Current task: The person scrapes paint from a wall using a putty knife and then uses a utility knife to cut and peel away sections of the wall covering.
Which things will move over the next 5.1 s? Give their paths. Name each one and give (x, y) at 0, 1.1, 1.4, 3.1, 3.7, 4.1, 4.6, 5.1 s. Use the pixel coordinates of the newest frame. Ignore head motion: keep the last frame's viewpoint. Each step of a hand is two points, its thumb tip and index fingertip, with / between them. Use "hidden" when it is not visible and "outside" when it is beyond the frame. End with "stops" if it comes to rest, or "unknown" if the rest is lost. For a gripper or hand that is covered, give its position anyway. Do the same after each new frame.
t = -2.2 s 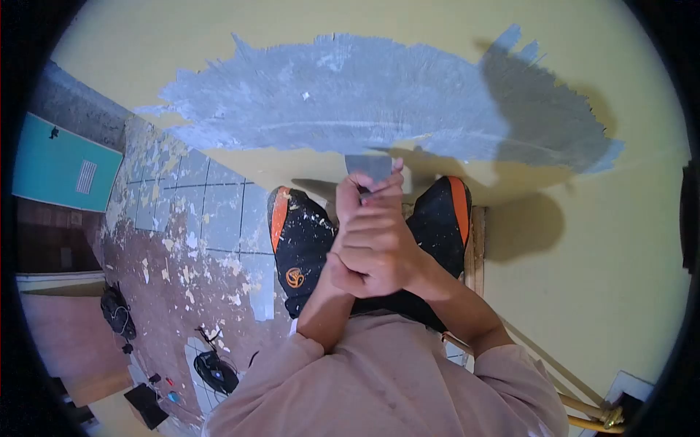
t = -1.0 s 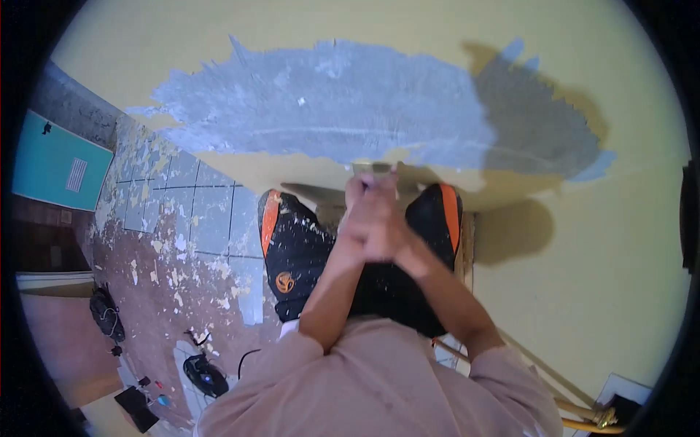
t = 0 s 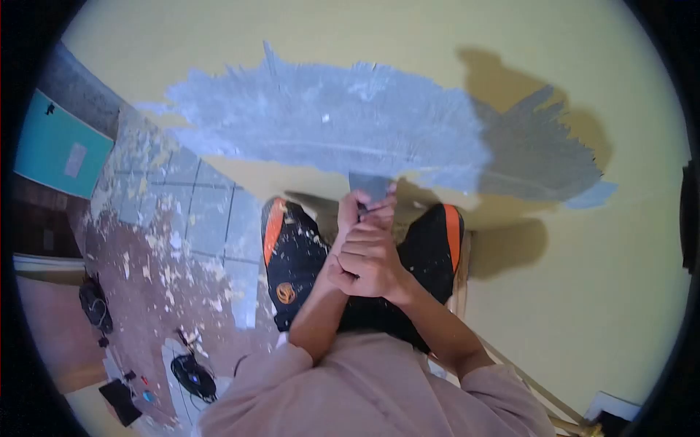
putty knife with black and yellow handle: (367, 198) (334, 196) (336, 197) (300, 192) (301, 191) (297, 194) (307, 197) (365, 219)
left hand: (365, 192)/(393, 188) (335, 192)/(352, 185) (339, 199)/(354, 189) (306, 187)/(332, 180) (306, 186)/(335, 177) (300, 186)/(327, 180) (313, 184)/(338, 180) (343, 198)/(362, 206)
right hand: (335, 264)/(352, 264) (301, 247)/(317, 255) (305, 247)/(319, 253) (271, 250)/(287, 256) (271, 248)/(289, 255) (261, 251)/(278, 256) (290, 252)/(299, 256) (383, 241)/(378, 229)

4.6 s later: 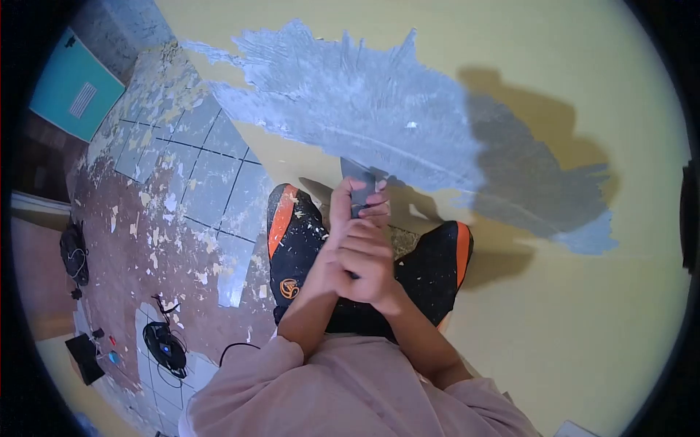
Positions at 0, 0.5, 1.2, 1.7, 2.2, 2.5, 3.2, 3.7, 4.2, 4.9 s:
putty knife with black and yellow handle: (359, 197) (397, 226) (374, 207) (358, 201) (357, 201) (356, 199) (327, 184) (354, 197) (297, 172) (286, 172)
left hand: (362, 183)/(387, 184) (380, 201)/(395, 213) (351, 184)/(368, 197) (342, 182)/(358, 195) (345, 181)/(360, 193) (340, 179)/(355, 190) (315, 168)/(335, 178) (333, 171)/(349, 185) (283, 153)/(303, 165) (273, 151)/(294, 164)
right hand: (335, 253)/(345, 258) (412, 252)/(407, 238) (379, 228)/(382, 212) (371, 227)/(374, 211) (371, 227)/(375, 211) (368, 223)/(371, 207) (348, 214)/(353, 197) (353, 218)/(355, 204) (313, 199)/(317, 182) (292, 198)/(300, 176)

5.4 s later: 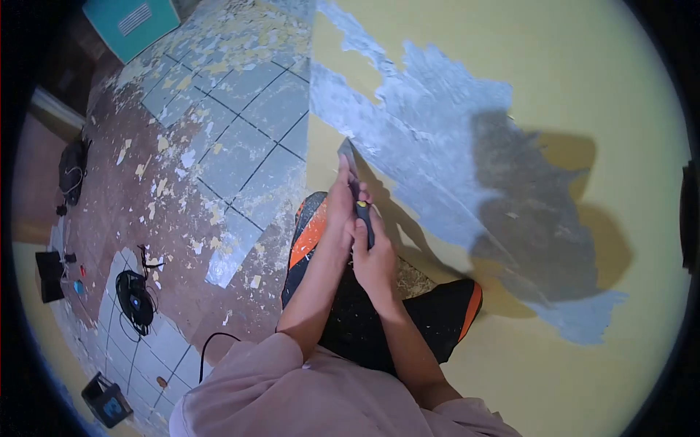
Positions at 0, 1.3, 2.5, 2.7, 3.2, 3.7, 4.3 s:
putty knife with black and yellow handle: (357, 191) (391, 181) (373, 188) (373, 191) (373, 170) (355, 151) (376, 174)
left hand: (344, 157)/(358, 177) (375, 140)/(391, 167) (359, 145)/(377, 172) (356, 141)/(380, 162) (352, 128)/(374, 152) (339, 114)/(364, 140) (352, 126)/(376, 157)
right hand: (360, 224)/(372, 202) (401, 235)/(403, 200) (377, 248)/(383, 211) (381, 250)/(387, 211) (391, 230)/(389, 188) (372, 218)/(374, 174) (386, 240)/(396, 192)

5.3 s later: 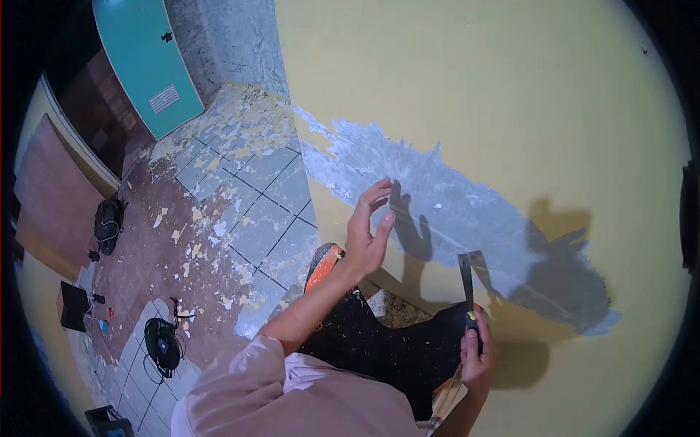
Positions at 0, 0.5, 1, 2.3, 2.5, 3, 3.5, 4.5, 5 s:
putty knife with black and yellow handle: (470, 305) (469, 338) (463, 344) (456, 357) (466, 367) (492, 382) (479, 367) (480, 311) (488, 308)
left hand: (392, 220)/(388, 193) (372, 289)/(370, 273) (352, 274)/(350, 255) (353, 298)/(360, 286) (388, 348)/(408, 337) (453, 359)/(461, 351) (443, 328)/(444, 322) (471, 292)/(484, 302) (482, 293)/(492, 301)
right hand: (471, 332)/(475, 313) (468, 356)/(475, 340) (462, 362)/(469, 346) (454, 375)/(462, 360) (463, 384)/(472, 370) (485, 398)/(494, 388) (477, 383)/(485, 368) (491, 323)/(490, 312) (500, 325)/(500, 312)

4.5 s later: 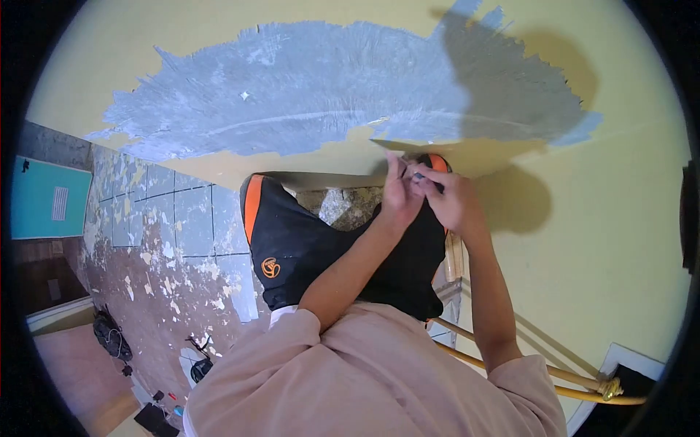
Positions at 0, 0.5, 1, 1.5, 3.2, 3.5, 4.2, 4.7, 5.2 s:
putty knife with black and yellow handle: (411, 172) (415, 166) (414, 161) (404, 162) (397, 168) (371, 162) (369, 158) (370, 163) (387, 165)
left hand: (389, 154)/(412, 157) (398, 149)/(418, 153) (396, 151)/(420, 154) (382, 154)/(403, 151) (403, 170)/(420, 169) (385, 170)/(397, 160) (384, 151)/(392, 150) (379, 160)/(390, 157) (397, 155)/(405, 149)
right hand: (429, 182)/(422, 167) (442, 180)/(433, 163) (439, 182)/(430, 167) (421, 176)/(411, 161) (385, 224)/(377, 227) (377, 200)/(367, 207) (366, 207)/(360, 218) (372, 195)/(364, 206) (385, 205)/(380, 217)

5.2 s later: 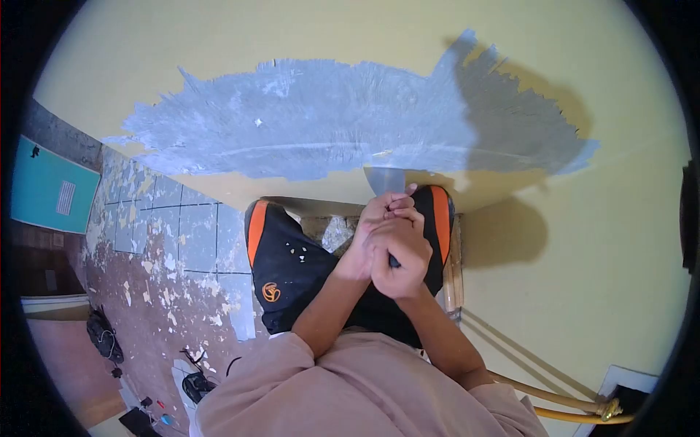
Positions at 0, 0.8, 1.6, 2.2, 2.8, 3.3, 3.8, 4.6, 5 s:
putty knife with black and yellow handle: (388, 196) (384, 191) (364, 190) (405, 220) (355, 155) (304, 134) (275, 165) (167, 174) (158, 165)
left hand: (398, 186)/(406, 181) (400, 189)/(409, 183) (381, 184)/(395, 176) (401, 197)/(411, 202) (327, 128)/(346, 138) (272, 107)/(303, 122) (237, 138)/(262, 136) (149, 156)/(169, 157) (139, 152)/(161, 152)
right hand: (384, 234)/(378, 245) (379, 238)/(374, 244) (362, 241)/(359, 256) (424, 260)/(423, 235) (386, 198)/(379, 173) (344, 190)/(347, 155) (310, 209)/(301, 171) (181, 209)/(174, 172) (183, 208)/(178, 177)

